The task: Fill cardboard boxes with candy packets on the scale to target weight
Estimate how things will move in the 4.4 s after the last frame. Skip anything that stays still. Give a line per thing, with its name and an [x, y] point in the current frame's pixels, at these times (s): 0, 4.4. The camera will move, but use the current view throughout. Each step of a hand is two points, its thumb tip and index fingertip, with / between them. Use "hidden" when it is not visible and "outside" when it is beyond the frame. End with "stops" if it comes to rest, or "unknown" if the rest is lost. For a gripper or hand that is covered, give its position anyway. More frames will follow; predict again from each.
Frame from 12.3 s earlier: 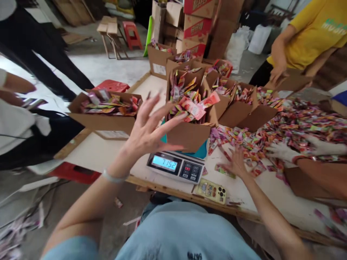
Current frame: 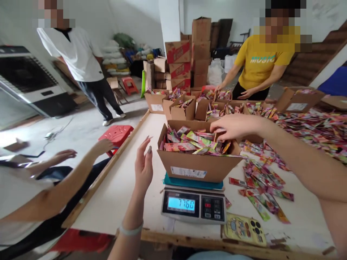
right hand: [218, 136]/[213, 132] [228, 171]/[235, 154]

